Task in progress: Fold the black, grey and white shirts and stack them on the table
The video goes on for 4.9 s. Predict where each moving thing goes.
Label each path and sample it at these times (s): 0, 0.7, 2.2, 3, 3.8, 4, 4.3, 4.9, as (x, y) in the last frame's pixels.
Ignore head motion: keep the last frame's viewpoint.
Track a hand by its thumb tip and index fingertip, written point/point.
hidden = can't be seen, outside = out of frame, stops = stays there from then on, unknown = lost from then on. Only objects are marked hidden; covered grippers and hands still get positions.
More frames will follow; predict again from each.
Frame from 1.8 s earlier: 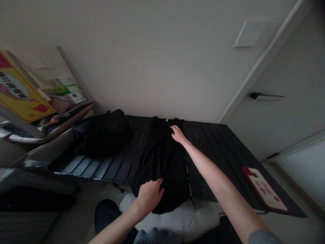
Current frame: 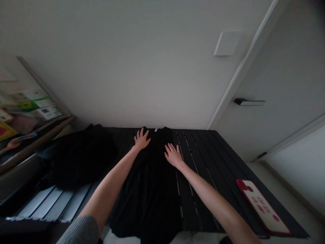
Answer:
black shirt: (150, 182) (147, 196) (145, 229) (153, 165) (155, 163) (165, 163) (188, 158) (204, 160)
left hand: (150, 139)/(148, 131) (132, 181)/(133, 169) outside (136, 135)/(139, 135) (139, 156)/(137, 148) (147, 157)/(148, 147) (157, 158)/(156, 148) (125, 158)/(126, 149)
right hand: (166, 153)/(165, 146) (164, 195)/(160, 183) (173, 235)/(172, 230) (172, 136)/(170, 130) (174, 152)/(175, 151) (183, 149)/(183, 146) (209, 145)/(207, 143) (207, 141)/(206, 138)

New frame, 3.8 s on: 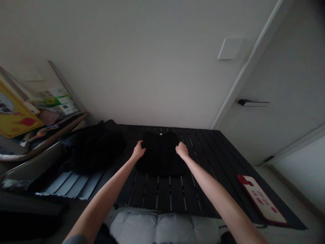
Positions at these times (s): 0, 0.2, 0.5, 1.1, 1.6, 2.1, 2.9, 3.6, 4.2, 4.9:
black shirt: (160, 154) (169, 154) (190, 151) (205, 152) (216, 152) stops
black shirt with small white logo: (106, 140) (106, 140) (106, 140) (106, 140) (100, 140) (111, 148) (157, 157) (148, 160) (162, 158) (159, 163)
left hand: (145, 149)/(143, 142) (153, 150)/(153, 141) (162, 151)/(161, 142) (133, 149)/(134, 141) (117, 146)/(113, 139) (131, 145)/(133, 144) (145, 154)/(143, 145) (169, 180)/(172, 172) (145, 164)/(148, 158) (156, 156)/(156, 147)
right hand: (178, 147)/(178, 146) (186, 144)/(186, 142) (211, 141)/(209, 140) (209, 137)/(208, 135) (182, 141)/(181, 139) (166, 145)/(166, 145) (183, 144)/(182, 140) (163, 157)/(165, 148) (180, 143)/(181, 137) unknown

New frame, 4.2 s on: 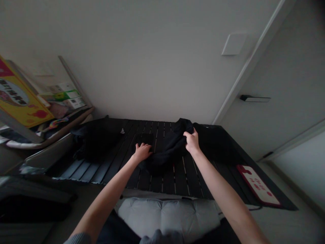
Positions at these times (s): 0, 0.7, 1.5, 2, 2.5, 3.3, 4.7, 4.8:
black shirt with small white logo: (167, 149) (162, 154) (155, 149) (151, 151) (151, 146) (149, 149) (155, 153) (156, 154)
left hand: (151, 153)/(153, 149) (161, 146)/(161, 139) (143, 133)/(142, 129) (135, 127)/(136, 124) (136, 121)/(134, 117) (149, 149)/(154, 143) (145, 150)/(140, 145) (150, 152)/(143, 144)

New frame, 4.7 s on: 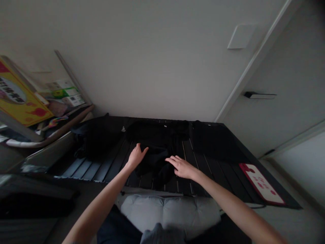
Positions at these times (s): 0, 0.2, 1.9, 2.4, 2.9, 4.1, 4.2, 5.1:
black shirt with small white logo: (156, 152) (158, 153) (162, 167) (162, 165) (166, 166) (168, 156) stops
left hand: (146, 148)/(141, 143) (152, 151)/(144, 143) (129, 168)/(123, 165) (131, 137)/(126, 137) unknown
right hand: (177, 170)/(165, 162) (178, 168)/(168, 164) (191, 156)/(195, 154) (182, 138)/(183, 135) (203, 132)/(205, 127) (160, 125)/(160, 123) (161, 121)/(161, 122) unknown

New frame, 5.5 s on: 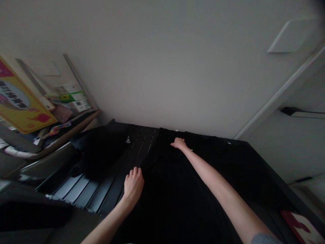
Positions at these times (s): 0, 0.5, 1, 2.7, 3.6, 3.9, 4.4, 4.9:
black shirt with small white logo: (179, 190) (181, 194) (186, 200) (197, 206) (180, 197) (180, 197) (180, 200) (178, 208)
left hand: (140, 177)/(140, 174) (135, 195)/(136, 190) (152, 206)/(151, 200) (197, 242)/(198, 233) outside/(215, 233) outside/(211, 237) outside outside
right hand: (171, 144)/(174, 141) (180, 133)/(180, 133) (188, 137)/(190, 133) unknown

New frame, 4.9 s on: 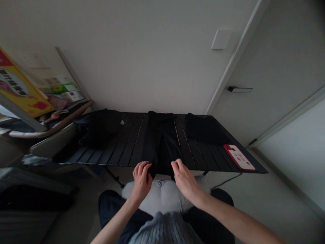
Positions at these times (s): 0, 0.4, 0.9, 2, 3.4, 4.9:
black shirt with small white logo: (160, 144) (161, 145) (161, 146) (162, 133) (162, 133) (202, 126)
left hand: (147, 174)/(151, 165) (138, 180)/(141, 167) (141, 182)/(148, 172) (146, 121)/(148, 118) (154, 131)/(152, 123) (187, 129)/(184, 120)
right hand: (179, 173)/(170, 168) (177, 189)/(165, 183) (187, 172)/(173, 168) (178, 120)/(177, 119) (168, 126)/(174, 123) (202, 120)/(206, 116)

